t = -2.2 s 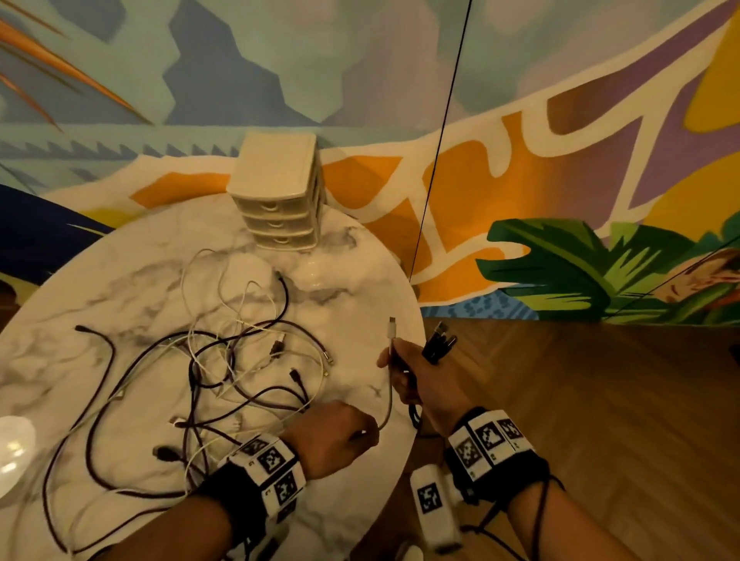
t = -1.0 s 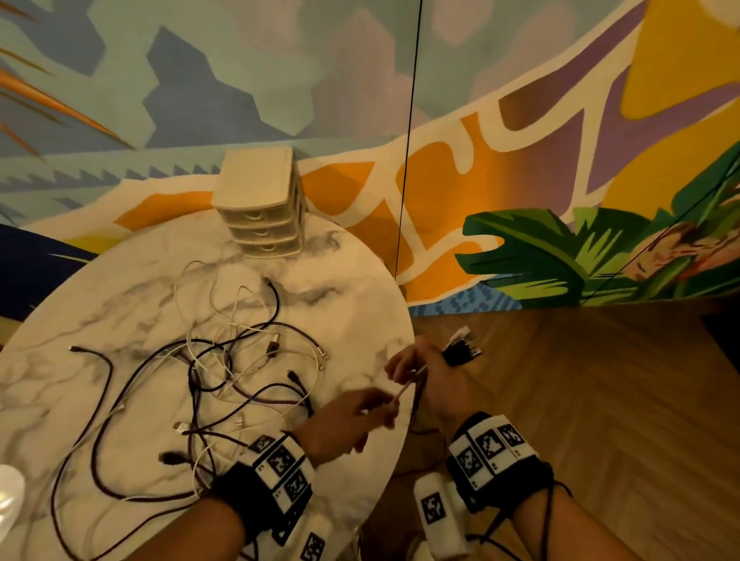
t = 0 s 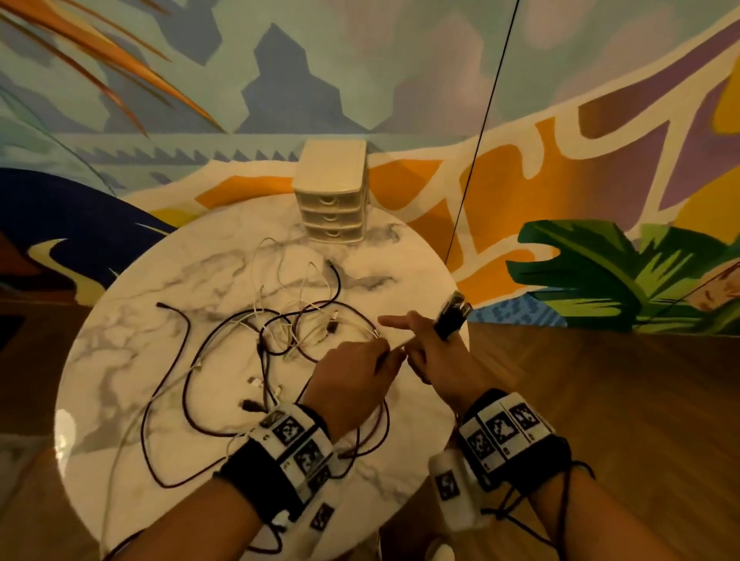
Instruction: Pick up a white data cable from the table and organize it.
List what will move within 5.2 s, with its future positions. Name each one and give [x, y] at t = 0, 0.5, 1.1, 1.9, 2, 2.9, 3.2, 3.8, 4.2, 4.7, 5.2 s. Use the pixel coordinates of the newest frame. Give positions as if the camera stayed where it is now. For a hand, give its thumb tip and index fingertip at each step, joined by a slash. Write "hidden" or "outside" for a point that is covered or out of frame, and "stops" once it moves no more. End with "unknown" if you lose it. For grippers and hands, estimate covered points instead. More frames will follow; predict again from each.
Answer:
bundle of black and white cables: [450, 319] [482, 327] [435, 311] [434, 337] [414, 336] [577, 337] [580, 353] outside outside outside outside
white data cable: [399, 346] [387, 375] [345, 350] [360, 327] [361, 349] [494, 385] [522, 472] [650, 488] outside hidden hidden
left hand: [401, 350]/[383, 369] [276, 317]/[264, 349] [294, 388]/[289, 388] [313, 352]/[307, 357] [347, 375]/[342, 375] [365, 359]/[361, 316] [536, 358]/[518, 369] [529, 463]/[519, 422] outside outside outside
right hand: [415, 307]/[385, 317] [449, 310]/[409, 348] [395, 308]/[375, 332] [396, 332]/[366, 335] [378, 334]/[349, 342] [539, 321]/[512, 337] [549, 343]/[532, 365] outside/[732, 439] outside/[725, 382] [611, 474]/[605, 499] [597, 473]/[597, 477]

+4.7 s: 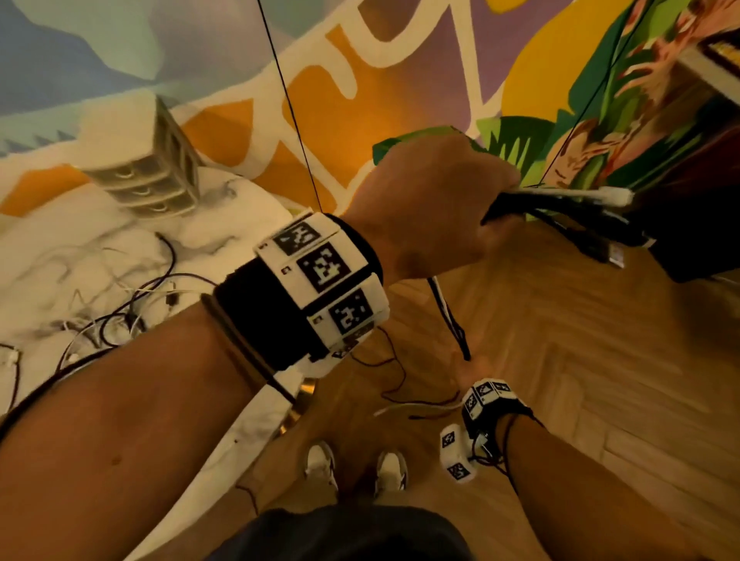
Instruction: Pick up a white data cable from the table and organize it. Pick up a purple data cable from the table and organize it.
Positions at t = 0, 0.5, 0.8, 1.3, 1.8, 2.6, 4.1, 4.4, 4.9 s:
bundle of black and white cables: [532, 205] [480, 193] [465, 185] [444, 277] [390, 382] [323, 338] [203, 365] [218, 348] [313, 298]
thin white data cable: hidden hidden hidden hidden hidden [146, 405] [67, 395] [86, 392] [181, 344]
left hand: [519, 199]/[485, 210] [459, 174]/[424, 189] [446, 196]/[429, 226] [419, 336]/[427, 318] [432, 285]/[417, 285] [176, 447]/[187, 426] [165, 354]/[178, 354] [153, 363]/[174, 334] [60, 348]/[70, 371]
right hand: [450, 350]/[449, 371] [439, 353]/[444, 356] [414, 345]/[412, 328] [398, 269]/[364, 284] [376, 275]/[376, 277] [293, 348]/[266, 344] [168, 378]/[160, 397] [177, 343]/[171, 382] [277, 270]/[262, 324]

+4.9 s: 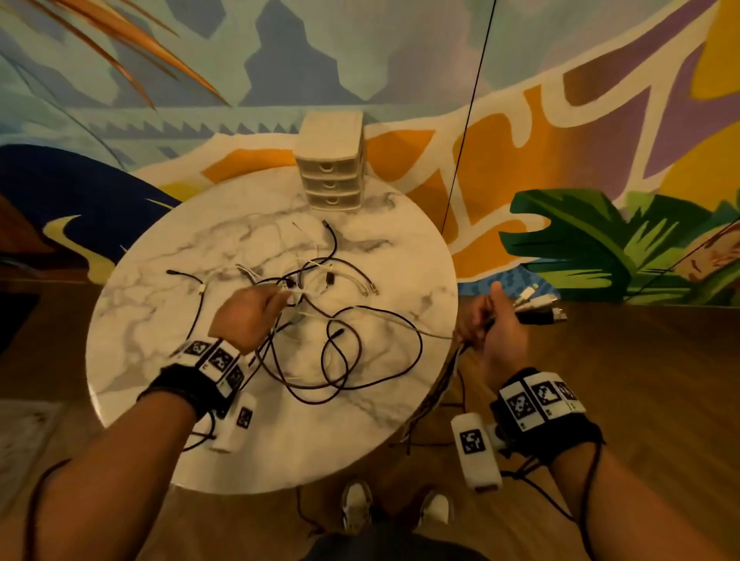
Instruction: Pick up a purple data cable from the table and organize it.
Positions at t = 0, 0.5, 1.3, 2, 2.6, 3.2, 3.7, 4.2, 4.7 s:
bundle of black and white cables: [532, 313] [465, 322] [525, 302] [401, 340] [398, 324] [396, 327] [408, 323] [407, 314] [491, 293]
thin white data cable: [387, 318] [407, 354] [398, 312] [355, 365] [322, 373] [329, 361] [329, 325] [325, 321] [375, 299]
left hand: [288, 292]/[283, 312] [394, 370]/[391, 377] [285, 279]/[293, 295] [349, 381]/[357, 362] [217, 337]/[211, 346] [284, 333]/[289, 302] [287, 318]/[289, 306] [366, 363]/[368, 344] [287, 308]/[289, 316]
right hand: [494, 280]/[478, 322] [431, 307]/[398, 318] [500, 275]/[457, 288] [372, 336]/[351, 356] [371, 316]/[350, 340] [371, 318]/[350, 346] [381, 313]/[367, 341] [376, 305]/[363, 338] [461, 271]/[426, 290]

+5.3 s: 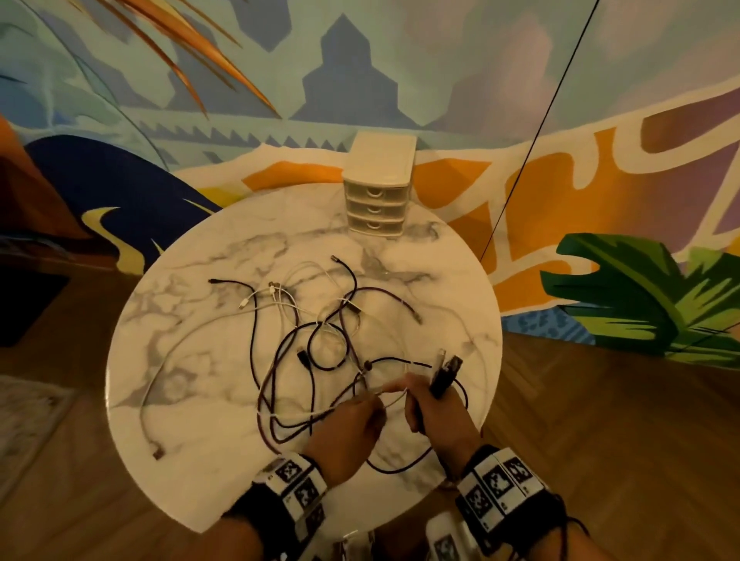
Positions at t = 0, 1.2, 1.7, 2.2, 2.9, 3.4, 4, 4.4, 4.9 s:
bundle of black and white cables: [443, 377] [458, 379] [503, 359] [536, 374] [567, 370] [406, 385] [516, 377] [522, 398] [690, 472]
thin white data cable: [387, 399] [403, 343] [414, 339] [428, 330] [428, 340] [429, 334] [422, 350] [452, 342] [607, 387]
left hand: [380, 412]/[385, 410] [378, 384]/[380, 375] [308, 321]/[308, 330] [339, 313]/[325, 338] [312, 367]/[312, 372] [361, 414]/[363, 403] [346, 377]/[341, 384] [498, 421]/[500, 411] outside/[723, 289]
right hand: [408, 373]/[387, 398] [424, 364]/[405, 392] [472, 349]/[475, 385] [489, 345]/[478, 387] [529, 342]/[493, 346] [378, 386]/[358, 412] [482, 361]/[448, 368] [491, 383]/[479, 413] [670, 451]/[644, 490]

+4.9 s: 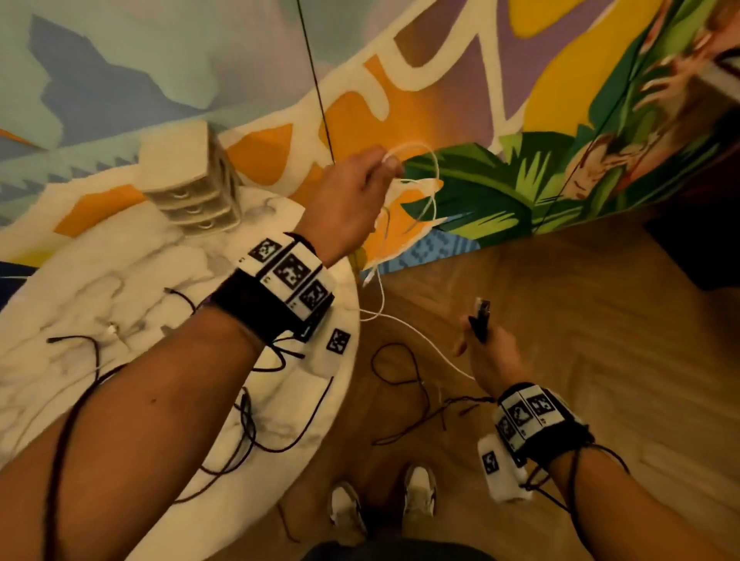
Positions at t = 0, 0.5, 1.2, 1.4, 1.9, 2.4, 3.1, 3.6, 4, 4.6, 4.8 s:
bundle of black and white cables: [480, 324] [573, 329] [638, 247] [625, 218] [516, 190] [485, 184] [486, 244] [454, 287] [392, 407] [382, 352] [379, 359]
thin white data cable: [382, 289] [432, 303] [497, 347] [481, 361] [448, 389] [431, 369] hidden hidden hidden hidden hidden
dark purple data cable: [277, 445] [277, 445] [277, 445] [277, 445] [277, 445] [277, 445] [277, 445] [277, 445] [277, 445] [277, 445] [276, 385]
left hand: [394, 151]/[402, 174] [375, 201]/[378, 208] [599, 300]/[608, 253] [583, 276]/[585, 288] [492, 168]/[464, 195] [443, 160]/[419, 175] [472, 292]/[473, 289] [427, 329]/[428, 311] [424, 308]/[411, 295] [330, 355]/[320, 350] [277, 457]/[283, 422]
right hand: [464, 315]/[457, 353] [555, 320]/[543, 357] [594, 221]/[570, 257] [585, 188]/[554, 226] [492, 351]/[494, 365] [484, 340]/[492, 357] [460, 282]/[434, 272] [407, 286]/[379, 309] [371, 303]/[368, 312] [360, 353]/[347, 378] [354, 366]/[338, 389]

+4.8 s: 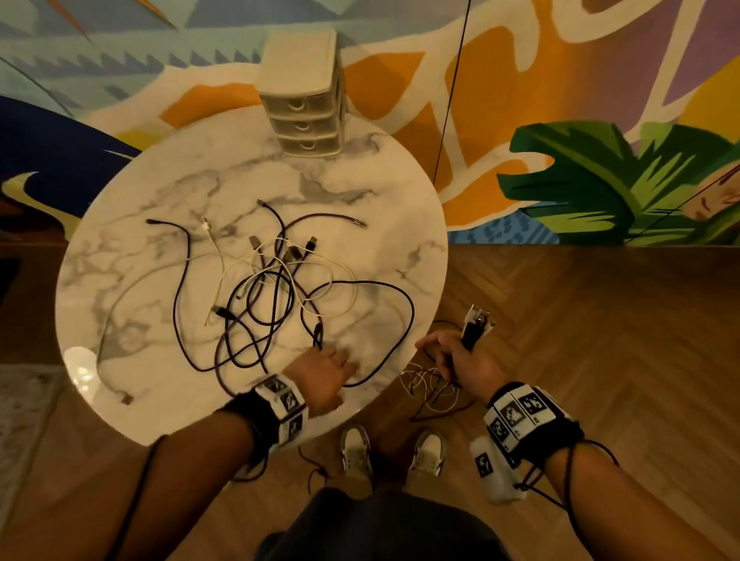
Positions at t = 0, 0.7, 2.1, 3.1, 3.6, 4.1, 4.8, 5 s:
bundle of black and white cables: [472, 331] [443, 279] [439, 288] [372, 269] [390, 258] [444, 289] [503, 269] [501, 267]
dark purple data cable: [353, 324] [376, 257] [362, 271] [349, 293] [348, 286] [373, 325] [431, 288] [442, 292]
left hand: [344, 391]/[353, 360] [383, 380]/[389, 370] [258, 215]/[266, 219] [262, 270]/[266, 274] [247, 290]/[245, 286] [303, 327]/[285, 342] [460, 256]/[428, 272] [480, 247]/[469, 269]
right hand: [443, 330]/[420, 347] [408, 279]/[409, 307] [401, 286]/[408, 313] [349, 277]/[355, 298] [371, 262]/[379, 285] [430, 290]/[435, 314] [468, 262]/[444, 257] [461, 267]/[449, 287]

